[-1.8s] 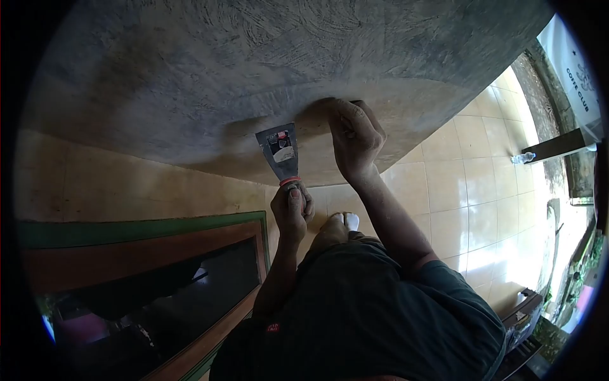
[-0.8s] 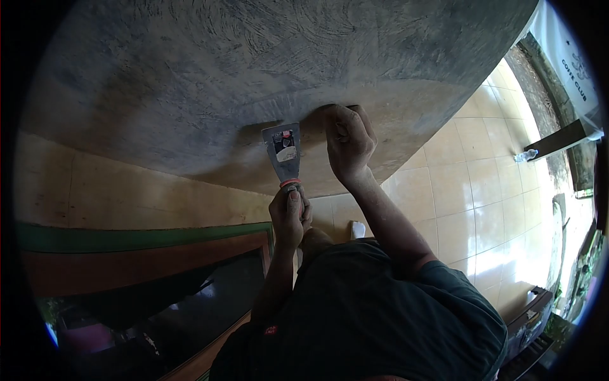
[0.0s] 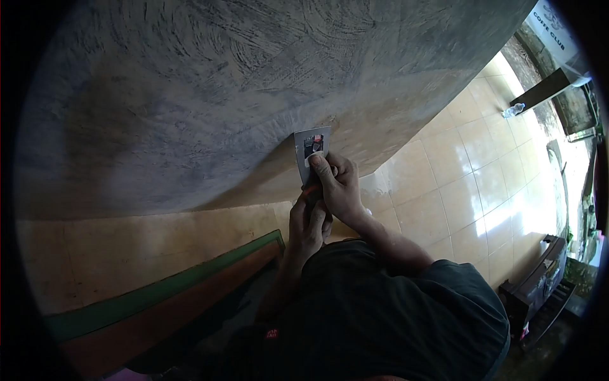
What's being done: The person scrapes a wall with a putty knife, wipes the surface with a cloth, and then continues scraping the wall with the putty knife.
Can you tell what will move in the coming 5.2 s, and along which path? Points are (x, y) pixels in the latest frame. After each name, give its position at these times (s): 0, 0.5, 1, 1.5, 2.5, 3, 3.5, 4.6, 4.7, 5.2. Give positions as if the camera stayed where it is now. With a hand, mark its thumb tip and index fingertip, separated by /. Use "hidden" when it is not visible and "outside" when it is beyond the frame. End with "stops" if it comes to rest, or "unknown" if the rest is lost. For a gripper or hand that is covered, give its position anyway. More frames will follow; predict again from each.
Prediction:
metal putty knife with red and black handle: (308, 171) (319, 153) (305, 165) (271, 191) (282, 150) (282, 158) (291, 193) (289, 179) (284, 176) (290, 184)
left hand: (320, 197)/(328, 189) (326, 185)/(330, 183) (316, 193)/(321, 191) (278, 213)/(283, 220) (270, 208)/(279, 219) (280, 208)/(295, 218) (291, 214)/(309, 211) (298, 196)/(304, 184) (298, 195)/(310, 185) (297, 199)/(312, 196)
right hand: (313, 153)/(311, 170) (323, 138)/(318, 151) (306, 151)/(308, 163) (295, 179)/(310, 185) (232, 196)/(265, 201) (245, 203)/(270, 205) (308, 188)/(309, 193) (288, 176)/(292, 185) (283, 171)/(286, 182) (290, 177)/(290, 184)

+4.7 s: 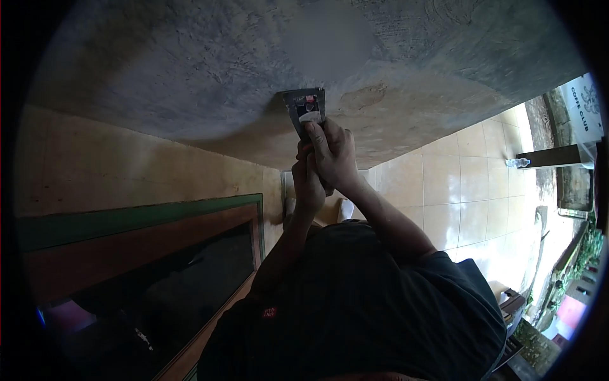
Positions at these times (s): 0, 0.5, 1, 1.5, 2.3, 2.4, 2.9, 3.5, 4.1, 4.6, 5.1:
metal putty knife with red and black handle: (305, 131) (307, 143) (304, 136) (302, 138) (301, 144) (300, 142) (304, 144) (304, 144) (298, 140) (299, 145) (297, 136)
left hand: (310, 156)/(325, 151) (307, 160)/(323, 163) (307, 157)/(322, 155) (304, 160)/(319, 160) (308, 167)/(322, 166) (309, 166)/(324, 162) (312, 167)/(323, 159) (310, 164)/(320, 159) (305, 161)/(321, 163) (302, 162)/(317, 160) (302, 159)/(320, 165)
right hand: (310, 124)/(307, 138) (312, 134)/(308, 143) (308, 131)/(305, 140) (305, 132)/(300, 141) (303, 138)/(301, 147) (303, 135)/(301, 144) (305, 136)/(302, 144) (306, 135)/(301, 140) (302, 132)/(298, 135) (302, 136)/(296, 140) (301, 127)/(295, 136)

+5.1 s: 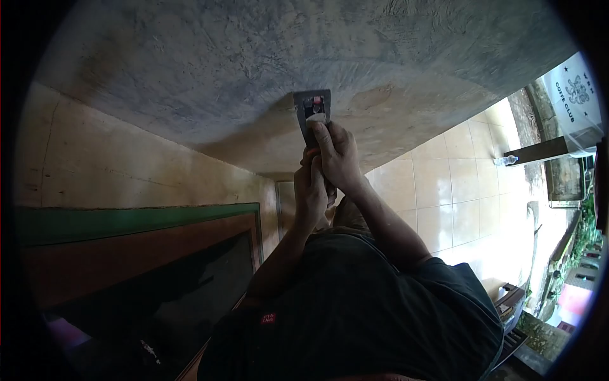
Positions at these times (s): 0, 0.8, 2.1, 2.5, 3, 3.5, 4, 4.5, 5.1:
metal putty knife with red and black handle: (310, 134) (309, 130) (308, 135) (313, 128) (315, 141) (320, 140) (323, 143) stops
left hand: (315, 156)/(331, 162) (311, 156)/(327, 158) (312, 157)/(326, 160) (314, 153)/(328, 153) (319, 161)/(332, 169) (321, 162)/(334, 164) (326, 163)/(338, 166) stops
right hand: (317, 125)/(309, 134) (316, 123)/(305, 132) (313, 125)/(306, 131) (320, 120)/(307, 127) (320, 130)/(312, 136) (326, 129)/(316, 137) (329, 132)/(323, 141) stops

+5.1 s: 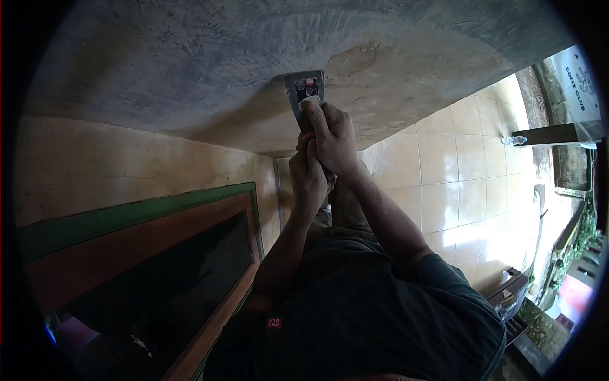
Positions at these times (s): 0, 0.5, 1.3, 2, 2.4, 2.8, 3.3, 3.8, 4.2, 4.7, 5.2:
metal putty knife with red and black handle: (304, 116) (308, 122) (310, 115) (302, 125) (300, 114) (300, 123) (303, 133) (292, 146) (300, 128) (300, 122) (300, 111)
left hand: (307, 138)/(322, 138) (309, 143)/(323, 141) (315, 135)/(329, 139) (306, 140)/(320, 141) (303, 138)/(318, 135) (304, 145)/(319, 143) (304, 153)/(318, 164) (293, 167)/(305, 188) (302, 145)/(315, 170) (307, 135)/(320, 154) (307, 133)/(321, 144)
right hand: (309, 105)/(303, 116) (312, 108)/(306, 117) (315, 102)/(304, 115) (305, 109)/(300, 124) (303, 104)/(298, 113) (303, 112)/(300, 120) (306, 110)/(306, 112) (325, 96)/(322, 101) (308, 105)/(306, 117) (300, 97)/(295, 110) (303, 90)/(299, 105)

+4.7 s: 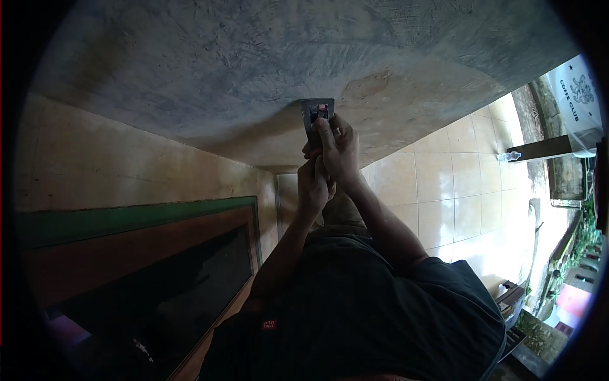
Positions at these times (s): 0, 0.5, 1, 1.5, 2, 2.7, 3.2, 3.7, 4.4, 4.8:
metal putty knife with red and black handle: (315, 138) (316, 128) (313, 137) (315, 128) (318, 135) (323, 118) (315, 129) stops
left hand: (320, 150)/(332, 168) (320, 148)/(332, 160) (317, 156)/(332, 168) (319, 152)/(333, 163) (320, 155)/(335, 164) (324, 145)/(339, 152) (318, 154)/(337, 162) stops
right hand: (318, 116)/(312, 127) (322, 110)/(316, 123) (318, 114)/(313, 128) (323, 105)/(315, 121) (327, 110)/(319, 125) (333, 97)/(323, 114) (320, 109)/(316, 124) (321, 112)/(314, 128) (322, 98)/(315, 115) (322, 103)/(315, 119)

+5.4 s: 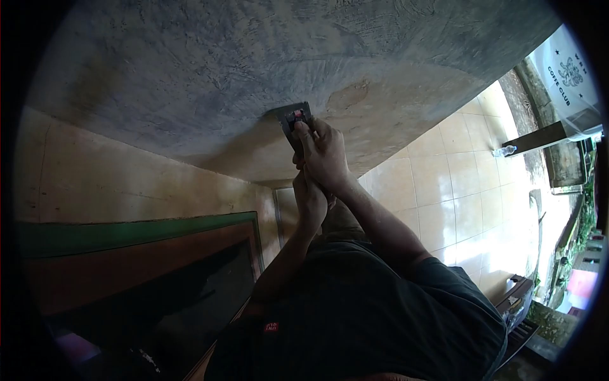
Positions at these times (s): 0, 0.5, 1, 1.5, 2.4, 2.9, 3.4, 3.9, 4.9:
metal putty knife with red and black handle: (298, 143) (298, 149) (301, 142) (294, 149) (293, 145) (294, 149) (300, 145) (304, 129) (294, 144)
left hand: (303, 163)/(324, 170) (302, 166)/(320, 175) (307, 165)/(323, 169) (301, 167)/(318, 175) (300, 164)/(323, 174) (301, 169)/(320, 184) (306, 161)/(323, 171) (307, 153)/(323, 158) (299, 164)/(313, 170)
right hand: (299, 126)/(300, 139) (297, 126)/(296, 140) (302, 123)/(299, 135) (297, 125)/(296, 140) (290, 124)/(293, 139) (292, 128)/(293, 143) (302, 117)/(299, 135) (309, 104)/(302, 121) (294, 120)/(291, 136)

